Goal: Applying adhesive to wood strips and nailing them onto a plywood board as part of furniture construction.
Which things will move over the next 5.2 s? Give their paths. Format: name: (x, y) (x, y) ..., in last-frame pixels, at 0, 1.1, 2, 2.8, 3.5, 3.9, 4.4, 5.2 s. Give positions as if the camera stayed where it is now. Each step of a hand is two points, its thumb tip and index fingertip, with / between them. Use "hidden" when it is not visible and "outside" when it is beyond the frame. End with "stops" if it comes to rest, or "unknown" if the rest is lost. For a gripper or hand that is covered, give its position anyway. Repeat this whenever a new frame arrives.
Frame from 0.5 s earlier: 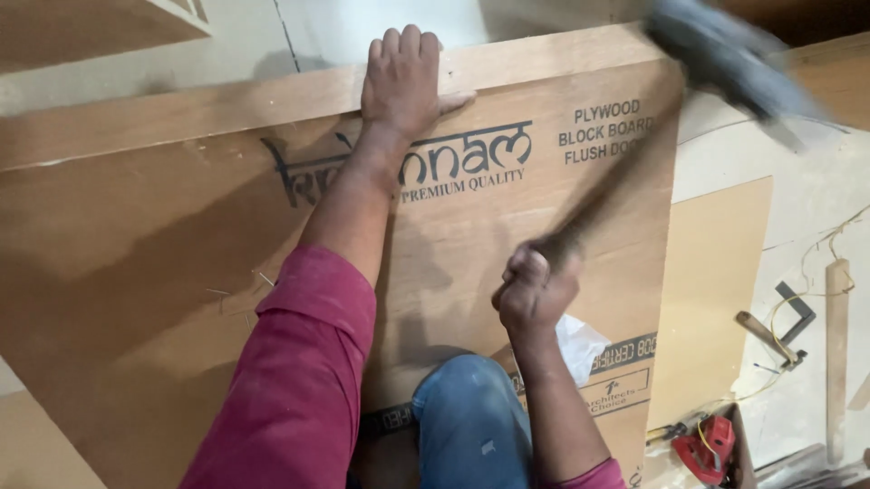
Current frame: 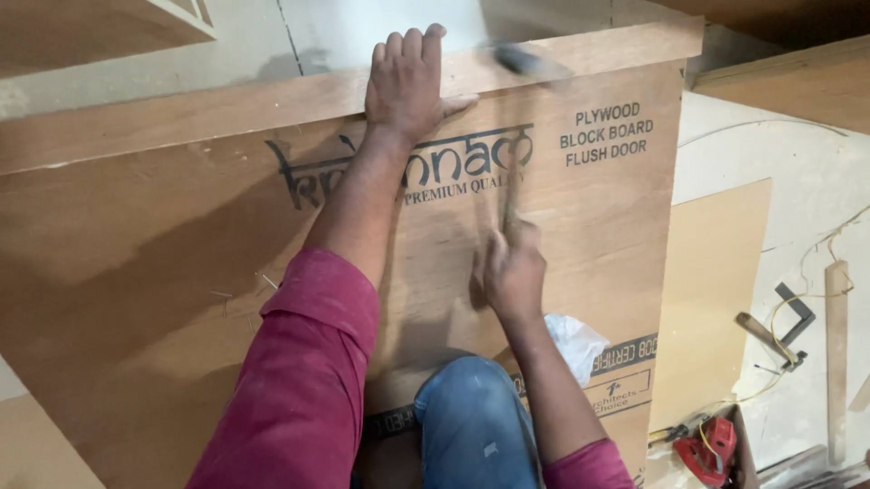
wooden-handled hammer: (517, 143) (495, 149) (507, 145) (654, 176) (628, 150) (699, 164) (707, 121) (827, 229)
small metal nail: hidden (304, 276) hidden hidden hidden (595, 50) stops
left hand: (467, 101)/(432, 30) (293, 267)/(290, 262) (483, 17)/outside (605, 46)/(612, 44) (591, 45)/(597, 50) (586, 90)/(574, 27) (586, 84)/(556, 32) (587, 84)/(565, 34)
right hand: (501, 234)/(513, 234) (495, 219)/(513, 224) (514, 216)/(526, 217) (634, 229)/(626, 239) (635, 202)/(626, 219) (667, 228)/(652, 242) (655, 199)/(641, 215) (682, 232)/(662, 220)

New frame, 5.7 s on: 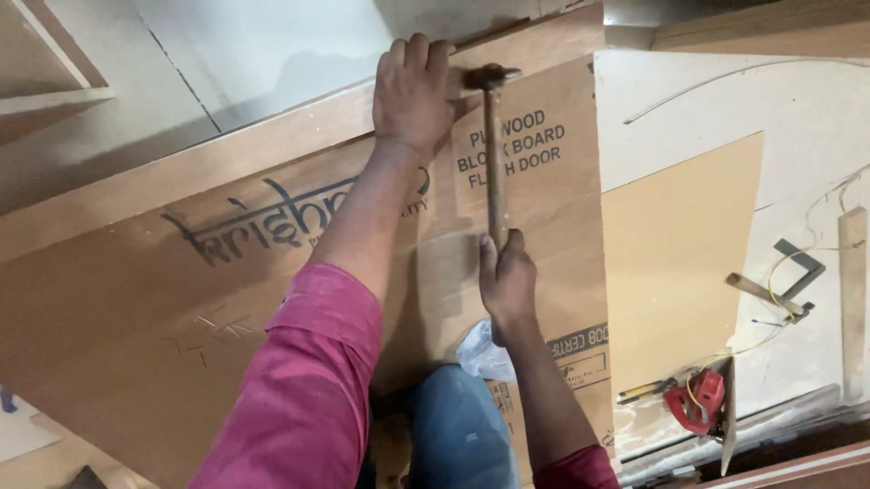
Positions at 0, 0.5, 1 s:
wooden-handled hammer: (496, 177) (531, 157) (542, 187)
left hand: (480, 98)/(444, 44) (478, 103)/(445, 25) (481, 101)/(446, 25)
right hand: (519, 254)/(518, 246) (504, 236)/(519, 240) (508, 236)/(522, 232)

